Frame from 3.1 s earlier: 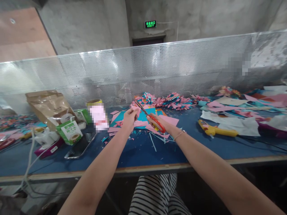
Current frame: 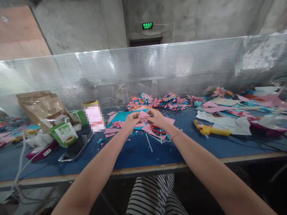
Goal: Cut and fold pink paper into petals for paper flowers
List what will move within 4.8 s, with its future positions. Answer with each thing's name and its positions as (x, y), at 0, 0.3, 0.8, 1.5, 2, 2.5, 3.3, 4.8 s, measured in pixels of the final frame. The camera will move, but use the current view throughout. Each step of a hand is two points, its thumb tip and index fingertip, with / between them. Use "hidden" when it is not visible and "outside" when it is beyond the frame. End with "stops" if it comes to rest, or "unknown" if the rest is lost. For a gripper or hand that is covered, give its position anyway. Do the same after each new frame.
left hand: (144, 119)/(145, 114) (144, 119)/(145, 115) (140, 119)/(144, 115) (144, 118)/(142, 116) (144, 118)/(143, 117) (144, 118)/(143, 119) stops

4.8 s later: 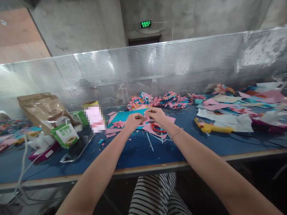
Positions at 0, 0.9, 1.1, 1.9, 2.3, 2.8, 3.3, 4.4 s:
small pink paper piece: (146, 117) (147, 117) (147, 117) (151, 111) (149, 112) (142, 115) (142, 114) (142, 116)
left hand: (146, 119)/(144, 120) (147, 119)/(146, 119) (147, 120)/(145, 119) (145, 122)/(145, 122) (145, 120)/(145, 120) (142, 113)/(144, 116) (143, 115)/(142, 118) (140, 113)/(140, 114)
right hand: (145, 113)/(146, 114) (146, 112)/(147, 115) (146, 112)/(147, 114) (150, 108)/(150, 110) (149, 110)/(149, 111) (147, 116)/(142, 115) (147, 114)/(146, 114) (145, 116)/(147, 117)

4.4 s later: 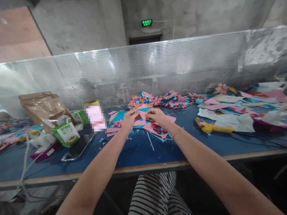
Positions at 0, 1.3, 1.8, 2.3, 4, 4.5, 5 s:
red-handled scissors: (157, 126) (154, 123) (152, 118) (147, 117) (148, 118) (151, 120) (154, 122)
small pink paper piece: (142, 116) (138, 111) (132, 109) (131, 108) (131, 108) (130, 108) (133, 109)
left hand: (141, 112)/(140, 113) (140, 112)/(136, 113) (138, 111)/(135, 112) (136, 109)/(134, 110) (136, 109)/(134, 110) (136, 109)/(133, 109) (136, 110)/(136, 112)
right hand: (145, 115)/(147, 117) (156, 125)/(157, 124) (150, 119)/(152, 120) (144, 119)/(144, 121) (144, 120)/(142, 120) unknown

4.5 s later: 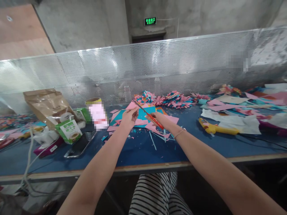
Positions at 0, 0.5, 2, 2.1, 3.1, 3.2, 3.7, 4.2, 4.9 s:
red-handled scissors: (154, 119) (156, 121) (160, 125) stops
small pink paper piece: (133, 107) (136, 108) (145, 115) (144, 116) (146, 115) stops
left hand: (138, 108)/(136, 108) (138, 109)/(138, 111) (141, 110)/(140, 112) (139, 110)/(139, 112) (147, 117)/(147, 114) (147, 118)/(148, 113) (146, 116)/(146, 112) (142, 115)/(145, 114) (146, 113)/(144, 112)

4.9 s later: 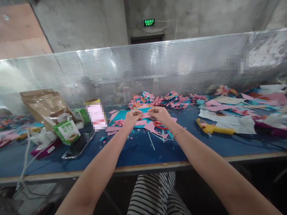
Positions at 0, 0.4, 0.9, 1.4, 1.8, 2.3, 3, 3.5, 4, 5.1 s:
red-handled scissors: (159, 125) (159, 125) (159, 125) (159, 125) (159, 125) (159, 125) (159, 125) (156, 122) (154, 119) (148, 118)
small pink paper piece: (145, 115) (145, 115) (145, 116) (145, 115) (145, 116) (146, 118) (148, 120) (141, 111) (134, 109) (133, 108)
left hand: (145, 114)/(142, 113) (144, 114)/(143, 113) (145, 115)/(143, 113) (144, 115)/(142, 113) (145, 115)/(143, 114) (146, 116)/(145, 118) (147, 121)/(147, 122) (144, 114)/(141, 115) (138, 111)/(137, 110) (138, 109)/(134, 112)

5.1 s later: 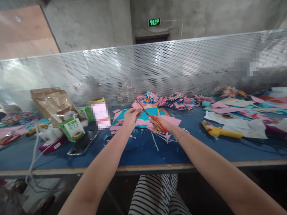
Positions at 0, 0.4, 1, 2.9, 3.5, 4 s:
red-handled scissors: (152, 118) (152, 117) (152, 117) (158, 121) (162, 126) (162, 126)
small pink paper piece: (137, 107) (137, 107) (136, 107) (144, 110) (148, 113) (148, 113)
left hand: (142, 108)/(138, 112) (142, 109)/(139, 110) (139, 108)/(137, 109) (145, 111)/(142, 111) (149, 115)/(147, 115) (150, 114)/(149, 113)
right hand: (150, 115)/(150, 122) (149, 116)/(149, 121) (148, 119)/(153, 121) (156, 116)/(157, 114) (151, 115)/(152, 119) (152, 115)/(153, 116)

